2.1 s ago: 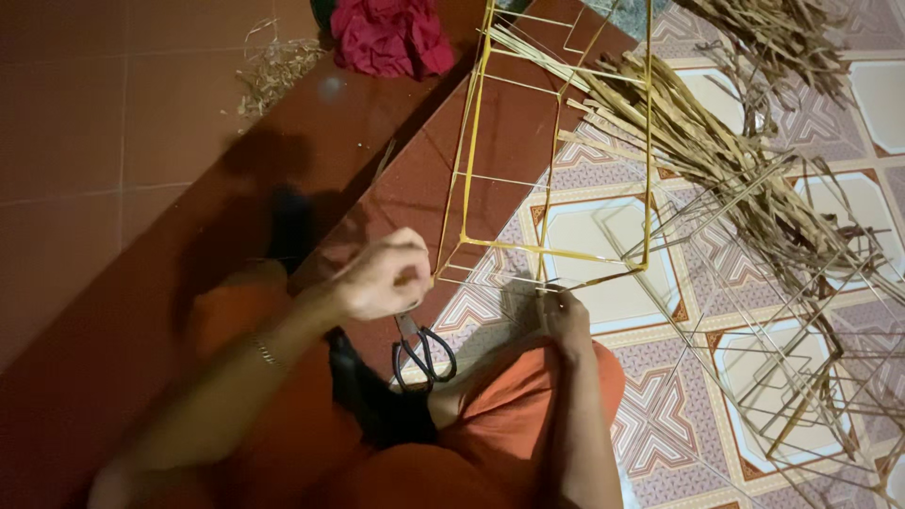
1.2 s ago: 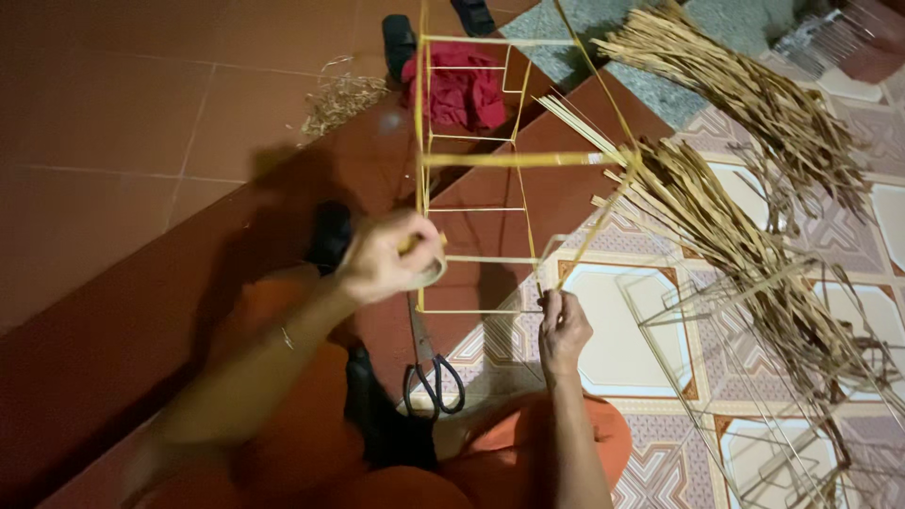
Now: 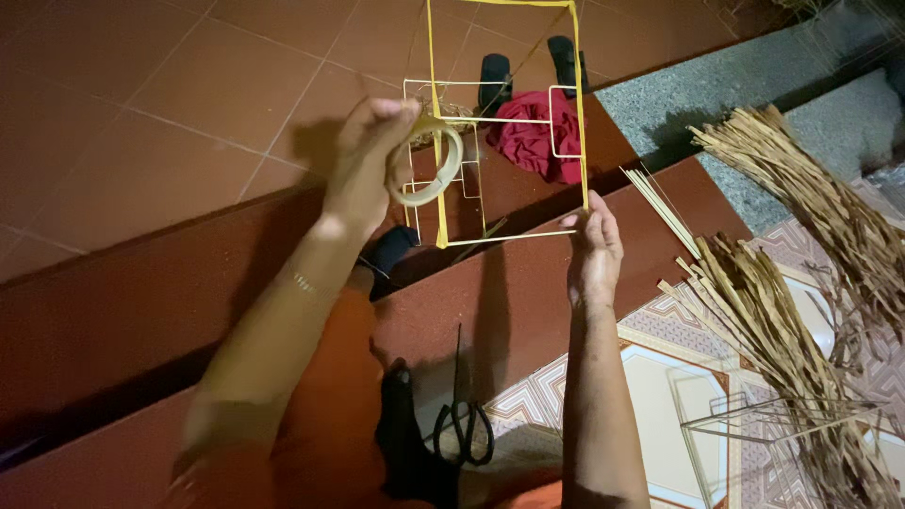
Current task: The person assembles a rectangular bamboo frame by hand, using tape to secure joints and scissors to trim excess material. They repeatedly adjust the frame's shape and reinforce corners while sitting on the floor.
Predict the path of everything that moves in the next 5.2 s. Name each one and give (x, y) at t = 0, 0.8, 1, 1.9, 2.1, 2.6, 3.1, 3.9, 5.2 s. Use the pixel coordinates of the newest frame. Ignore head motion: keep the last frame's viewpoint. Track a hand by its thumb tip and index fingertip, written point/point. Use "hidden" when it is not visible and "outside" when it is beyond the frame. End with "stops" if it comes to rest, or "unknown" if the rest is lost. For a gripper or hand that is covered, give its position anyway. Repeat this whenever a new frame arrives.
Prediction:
rectangular box frame with yellow taped edges: (495, 127) (483, 137) (473, 136) (474, 135) (475, 138) (484, 139) (478, 133) (481, 131) (489, 136)
roll of yellow tape: (426, 163) (509, 248) (511, 251) hidden hidden hidden hidden hidden (393, 252)
left hand: (408, 120)/(407, 124) (544, 252)/(548, 245) (548, 259)/(552, 247) (547, 264)/(541, 267) (547, 267)/(543, 269) (482, 276)/(483, 272) (437, 270)/(415, 269) (430, 258)/(420, 247) (451, 268)/(436, 268)
right hand: (598, 214)/(589, 194) (565, 258)/(561, 244) (558, 253)/(560, 247) (571, 244)/(574, 245) (573, 242)/(575, 245) (578, 239)/(597, 237) (572, 233)/(590, 235) (573, 232)/(585, 232) (535, 257)/(529, 255)

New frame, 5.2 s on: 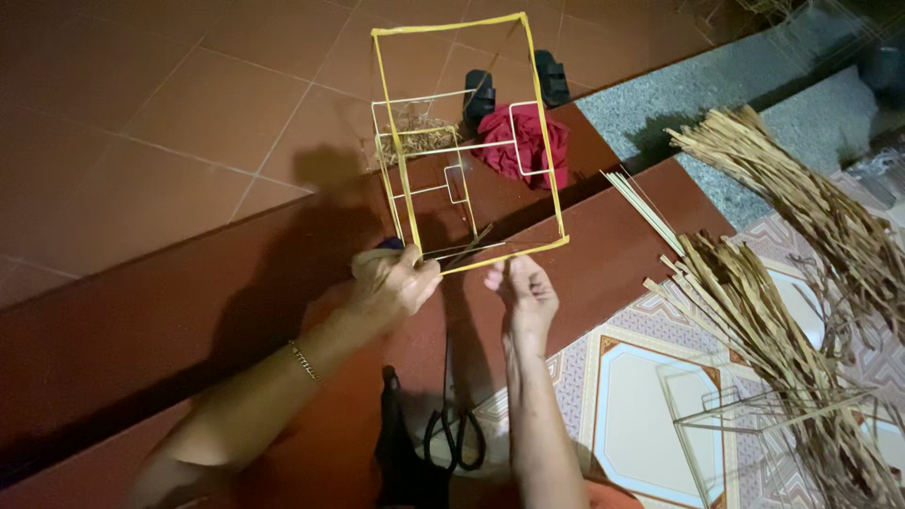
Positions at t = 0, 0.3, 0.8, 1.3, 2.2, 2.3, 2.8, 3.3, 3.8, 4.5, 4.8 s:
rectangular box frame with yellow taped edges: (470, 147) (465, 148) (467, 151) (463, 154) (468, 155) (463, 157) (463, 157) (463, 153) (471, 162) (472, 172) (483, 179)
roll of yellow tape: (379, 264) (377, 268) (379, 272) (379, 273) (381, 275) (378, 276) (379, 275) (379, 272) (390, 282) (401, 296) (411, 302)
left hand: (437, 278)/(422, 278) (438, 285)/(421, 285) (438, 288)/(423, 287) (432, 289)/(421, 293) (428, 292)/(421, 298) (430, 292)/(423, 296) (432, 290)/(424, 291) (434, 285)/(428, 283) (438, 298)/(433, 294) (441, 320)/(447, 310) (432, 337)/(443, 322)
right hand: (520, 264)/(514, 261) (523, 250)/(515, 248) (528, 253)/(524, 253) (562, 244)/(540, 246) (565, 257)/(541, 245) (564, 256)/(550, 242) (568, 254)/(554, 247) (459, 272)/(461, 256) (544, 254)/(530, 245) (588, 260)/(593, 265) (586, 245)/(575, 246)

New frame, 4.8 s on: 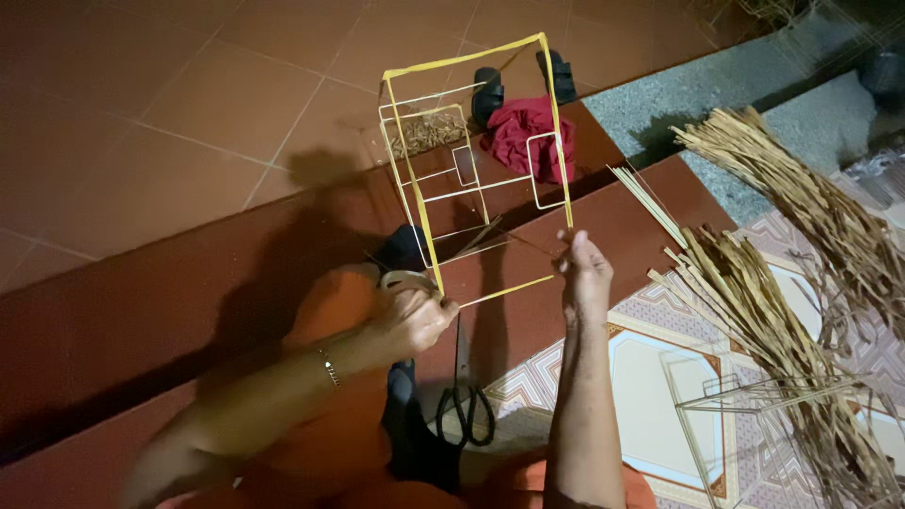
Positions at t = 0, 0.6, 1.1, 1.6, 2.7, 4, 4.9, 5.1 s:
rectangular box frame with yellow taped edges: (478, 170) (665, 197) (751, 228) (716, 269) (698, 273) stops
roll of yellow tape: (409, 290) (458, 261) (588, 264) (579, 255) (564, 270) (565, 272) (554, 271) (514, 252)
black-handled scissors: (462, 387) (462, 387) (462, 387) (462, 387) (466, 381) (589, 418) (569, 376) (538, 382)
left hand: (430, 324)/(440, 310) (475, 304)/(494, 296) (622, 291)/(629, 292) (638, 263)/(666, 244) (619, 284)/(617, 279) (614, 280)/(610, 276) (596, 277)/(586, 278) (548, 253)/(544, 254)
right hand: (578, 233)/(566, 234) (694, 356)/(663, 344) (879, 393)/(899, 355) (822, 434)/(874, 434) (467, 405)/(477, 390) (611, 468)/(574, 386) (572, 388)/(566, 345) (518, 392)/(524, 366)

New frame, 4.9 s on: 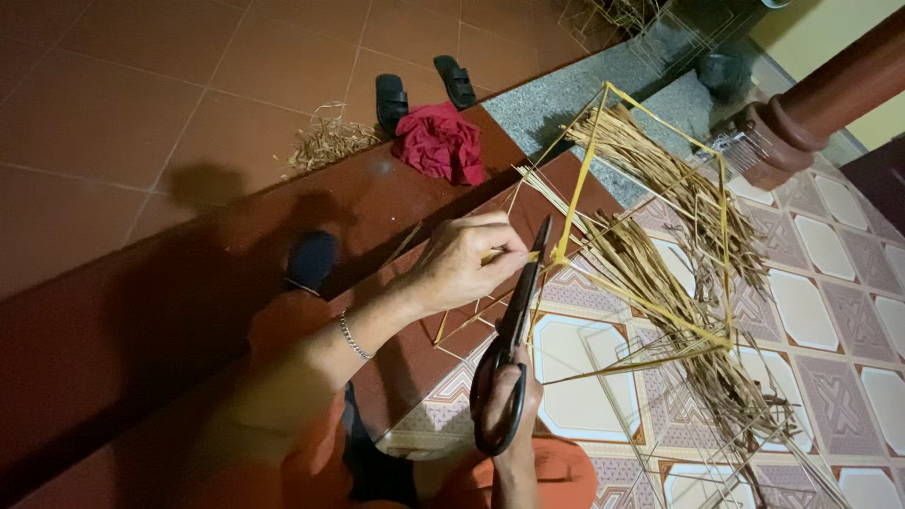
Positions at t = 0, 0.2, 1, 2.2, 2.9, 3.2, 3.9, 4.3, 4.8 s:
rectangular box frame with yellow taped edges: (601, 243) (601, 243) (601, 243) (588, 212) (549, 225) (555, 229) (558, 229) (558, 239) (609, 235)
roll of yellow tape: (485, 254) (447, 242) (492, 306) (470, 286) (460, 311) (459, 319) (449, 317) (448, 311) (466, 266)
black-handled scissors: (509, 346) (482, 360) (394, 399) (403, 393) stops
left hand: (522, 256)/(514, 258) (478, 240)/(474, 241) (513, 300)/(511, 299) (497, 280)/(489, 287) (487, 311)/(481, 315) (487, 322)/(480, 321) (488, 312)/(477, 312) (491, 297)/(486, 297) (482, 245)/(486, 244)
right hand: (512, 359)/(503, 323) (464, 375)/(467, 351) (407, 419)/(403, 388) (597, 285)/(597, 285) (545, 363)/(552, 323) (522, 333)/(515, 315) (527, 340)/(536, 340) (578, 364)/(572, 366) (622, 279)/(623, 266)

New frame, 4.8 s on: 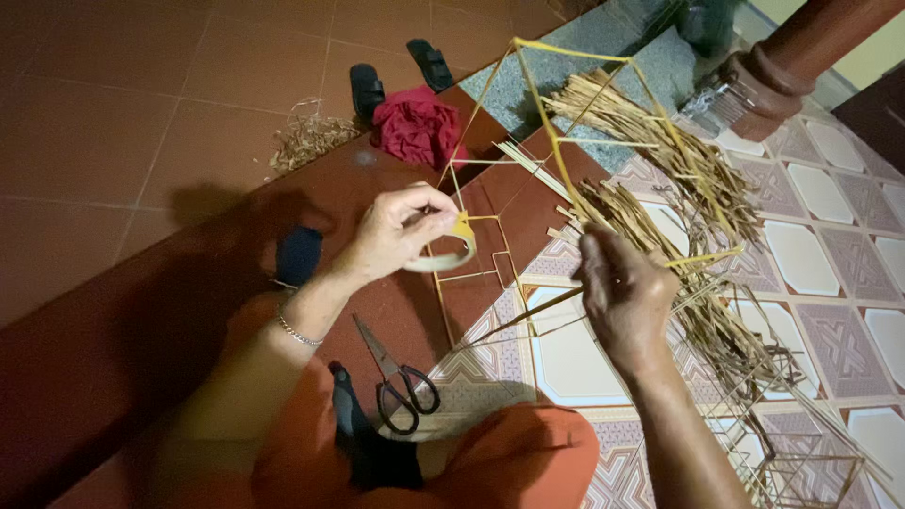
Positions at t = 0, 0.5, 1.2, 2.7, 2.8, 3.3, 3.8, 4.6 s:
rectangular box frame with yellow taped edges: (573, 198) (558, 199) (558, 199) (558, 199) (558, 199) (558, 199) (550, 198) (548, 195)
roll of yellow tape: (437, 245) (462, 243) (479, 234) (470, 151) (469, 151) (467, 167) (453, 146) hidden
left hand: (450, 222)/(455, 221) (488, 235)/(497, 228) (480, 269)/(489, 219) (514, 127)/(509, 121) (513, 126)/(512, 123) (530, 141)/(517, 136) (527, 128)/(525, 132) (539, 141)/(521, 148)
right hand: (586, 238)/(587, 226) (522, 246)/(528, 230) (536, 218)/(545, 212) (638, 140)/(644, 136) (637, 139)/(642, 136) (629, 140)/(632, 143) (623, 142)/(612, 128) (605, 142)/(625, 137)

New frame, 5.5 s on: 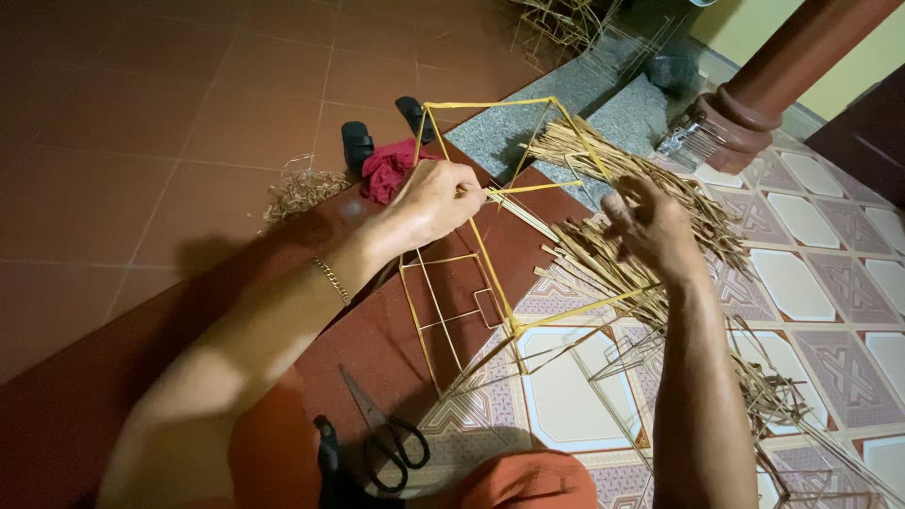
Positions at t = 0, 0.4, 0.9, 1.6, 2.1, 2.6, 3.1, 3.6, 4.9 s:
rectangular box frame with yellow taped edges: (509, 243) (550, 205) (535, 245) (523, 247) (526, 249) (531, 250) (531, 251) (520, 247) (523, 257)
roll of yellow tape: (421, 212) (436, 238) (454, 271) (443, 284) (444, 297) (435, 296) (433, 302) (437, 296) (448, 310)
left hand: (480, 195)/(473, 200) (483, 220)/(478, 222) (468, 295)/(464, 293) (453, 314)/(452, 310) (457, 325)/(464, 317) (448, 330)/(458, 326) (457, 337)/(459, 334) (464, 328)/(457, 322) (481, 345)/(491, 329)
right hand: (609, 203)/(624, 180) (645, 254)/(660, 233) (584, 329)/(604, 322) (535, 340)/(531, 335) (539, 336)/(546, 331) (546, 354)/(564, 338) (502, 341)/(505, 342) (525, 351)/(525, 342) (503, 342)/(495, 331)

